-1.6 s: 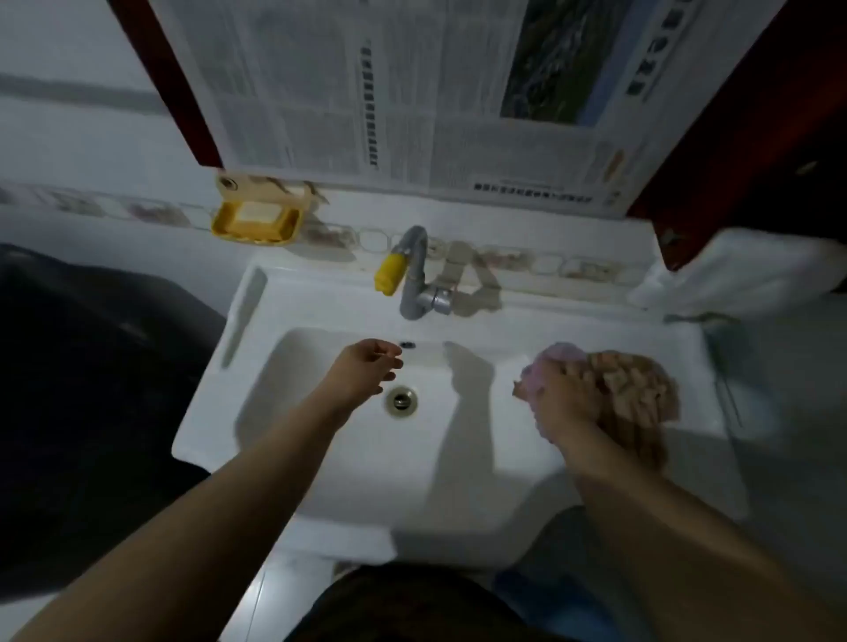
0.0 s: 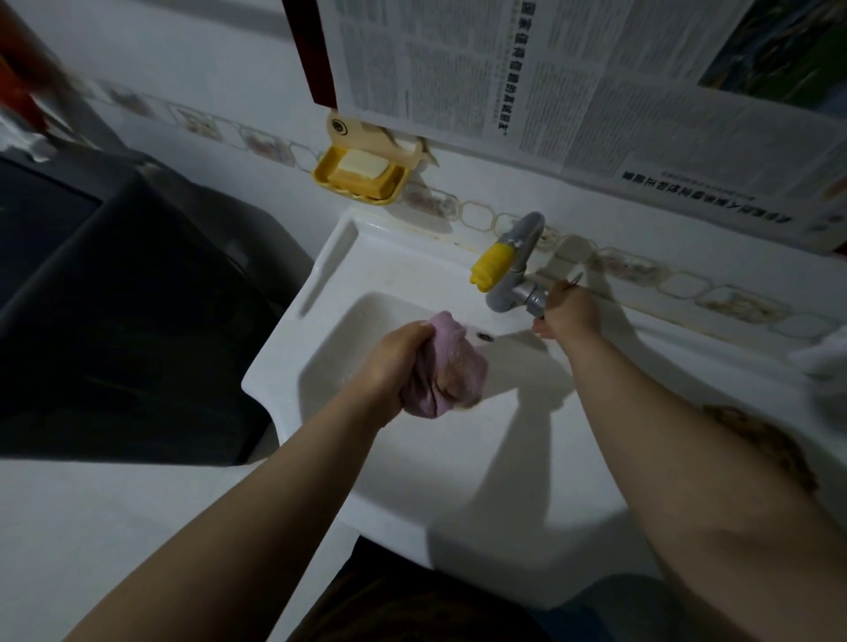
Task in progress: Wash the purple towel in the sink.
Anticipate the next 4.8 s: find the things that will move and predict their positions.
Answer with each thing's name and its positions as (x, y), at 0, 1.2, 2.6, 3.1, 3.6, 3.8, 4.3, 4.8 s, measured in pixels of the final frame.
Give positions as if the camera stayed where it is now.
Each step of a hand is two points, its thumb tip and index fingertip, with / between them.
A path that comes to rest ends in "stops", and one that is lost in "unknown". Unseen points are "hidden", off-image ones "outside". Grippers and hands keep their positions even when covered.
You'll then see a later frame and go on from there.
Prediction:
purple towel: (445, 367) (438, 371) (443, 356) (480, 380) (458, 336) (461, 338) (460, 356) (454, 380)
left hand: (427, 327)/(452, 341) (420, 330)/(442, 339) (431, 290)/(447, 316) (492, 292)/(502, 313) (442, 297)/(463, 308) (451, 314)/(456, 319) (459, 285)/(475, 315) (467, 287)/(478, 305)
right hand: (558, 291)/(545, 306) (556, 279)/(534, 305) (467, 303)/(453, 320) (494, 283)/(485, 309) (483, 309)/(486, 293) (483, 314)/(485, 330) (452, 274)/(457, 314) (470, 279)/(466, 319)

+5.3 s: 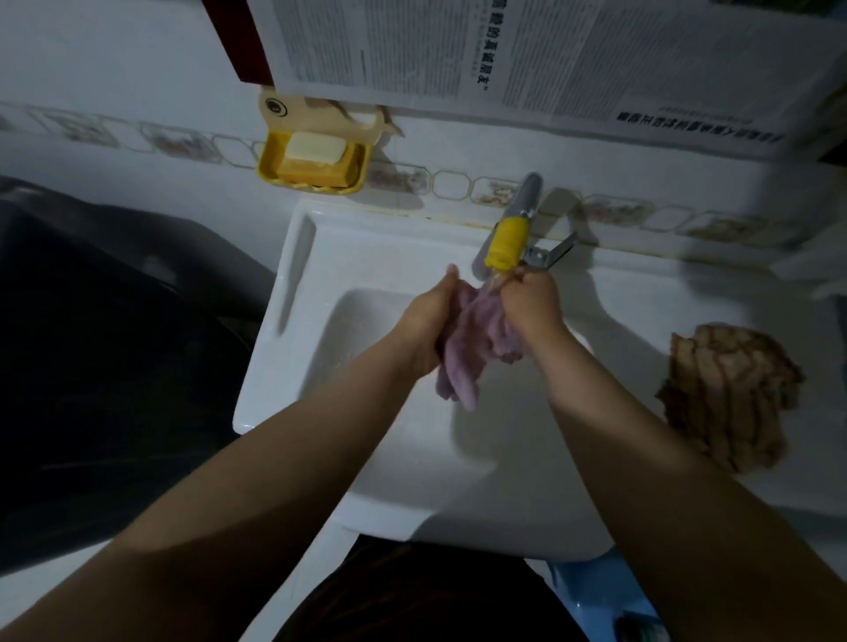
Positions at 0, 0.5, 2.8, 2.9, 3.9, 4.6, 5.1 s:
purple towel: (474, 338) (474, 330) (477, 336) (478, 359) (497, 342) (508, 338) (503, 312)
left hand: (456, 274)/(483, 304) (428, 258)/(435, 286) (462, 277)/(462, 289) (454, 274)/(458, 289) (473, 328)/(504, 319) (459, 311)/(456, 324) (447, 292)/(463, 296)
right hand: (497, 267)/(490, 284) (509, 272)/(498, 286) (475, 250)/(474, 285) (474, 259)/(471, 303) (496, 288)/(470, 301) (522, 336)/(506, 315) (526, 270)/(507, 276)

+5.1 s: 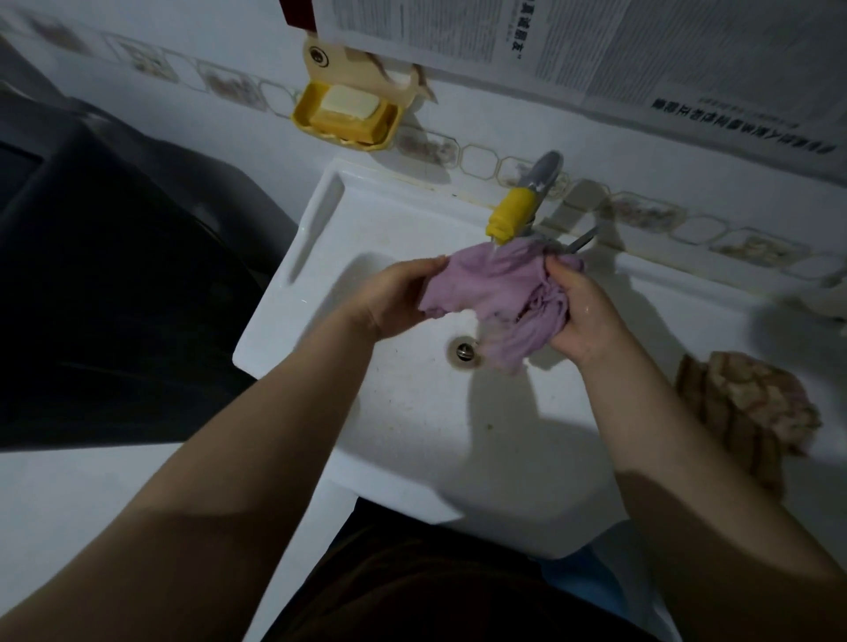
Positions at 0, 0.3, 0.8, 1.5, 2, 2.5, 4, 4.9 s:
purple towel: (503, 291) (503, 302) (512, 320) (504, 322) (478, 320) (484, 295) (490, 305) (495, 298)
left hand: (450, 262)/(468, 271) (443, 246)/(450, 227) (462, 232)/(457, 257) (494, 265)/(504, 290) (465, 246)/(483, 270) (450, 261)/(468, 268) (482, 267)/(479, 277) (451, 251)/(474, 259)
right hand: (533, 253)/(511, 254) (511, 261)/(498, 267) (513, 292)/(506, 302) (507, 248)/(506, 276) (482, 245)/(475, 272) (493, 238)/(493, 255) (491, 224)/(467, 257) (506, 267)/(496, 268)

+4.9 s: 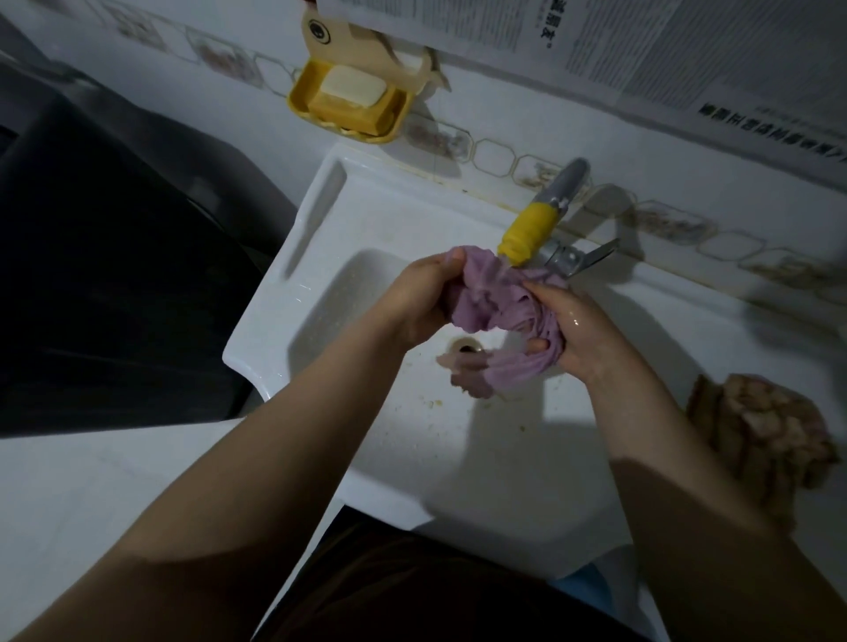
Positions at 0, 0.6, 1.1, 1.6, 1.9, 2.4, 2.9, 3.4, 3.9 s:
purple towel: (503, 312) (482, 336) (483, 345) (486, 320) (484, 323) (499, 338) (487, 347) (520, 306) (499, 322)
left hand: (459, 258)/(483, 268) (479, 259)/(489, 278) (493, 283)/(492, 301) (432, 277)/(442, 298) (449, 277)/(465, 291) (491, 280)/(507, 308) (458, 308)/(478, 269) (456, 291)/(451, 316) (447, 244)/(467, 288)

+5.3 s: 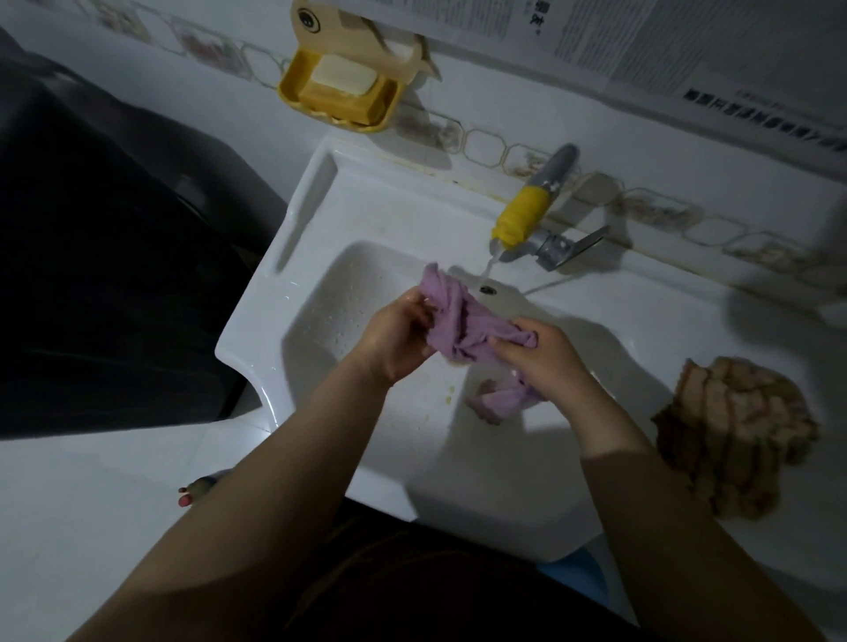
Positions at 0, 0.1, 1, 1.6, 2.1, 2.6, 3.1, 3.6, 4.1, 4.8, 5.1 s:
purple towel: (476, 334) (486, 329) (464, 328) (454, 309) (478, 315) (464, 299) (449, 296) (429, 301) (434, 290) (471, 326) (476, 328)
left hand: (437, 314)/(457, 286) (422, 327)/(448, 300) (442, 325)/(449, 327) (402, 243)/(445, 288) (479, 266)/(490, 284) (481, 309)/(445, 302) (428, 267)/(427, 274) (423, 263)/(439, 296) (403, 223)/(419, 246) (463, 262)/(471, 282) (469, 275)/(475, 292)
right hand: (493, 340)/(495, 343) (510, 314)/(509, 311) (474, 331)/(474, 312) (477, 278)/(476, 296) (487, 240)/(489, 273) (483, 251)/(481, 277) (479, 323)/(482, 303) (481, 272)/(468, 281) (471, 312)/(469, 326) (474, 243)/(467, 283) (478, 247)/(471, 284)

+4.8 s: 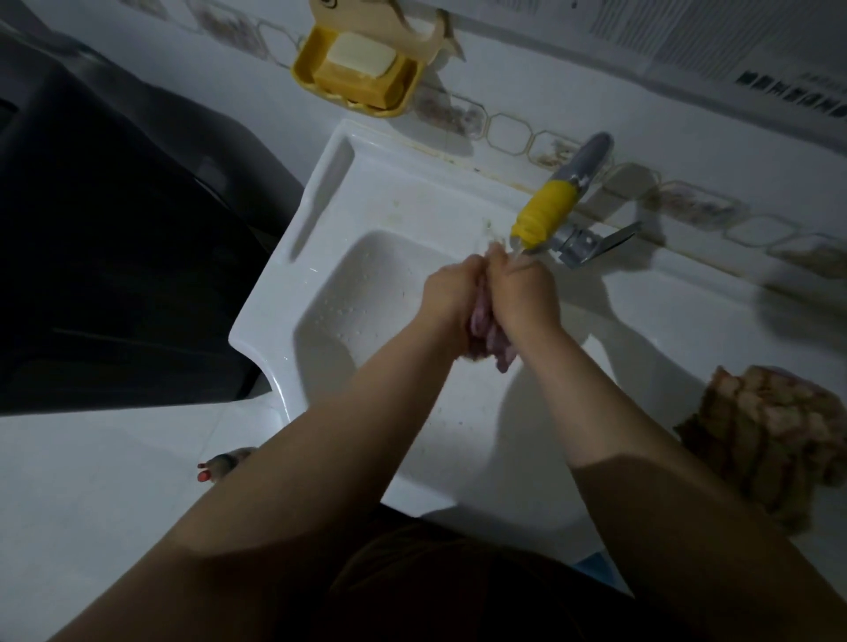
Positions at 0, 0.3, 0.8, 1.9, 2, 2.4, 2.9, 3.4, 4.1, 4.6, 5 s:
purple towel: (487, 324) (492, 327) (487, 330) (489, 328) (489, 328) (487, 336) (463, 301) (497, 331) (492, 323) (466, 294) (490, 320)
left hand: (481, 257)/(489, 278) (487, 271)/(492, 290) (490, 291)/(494, 317) unknown
right hand: (494, 238)/(485, 279) (498, 242)/(489, 280) (500, 255)/(497, 298) unknown

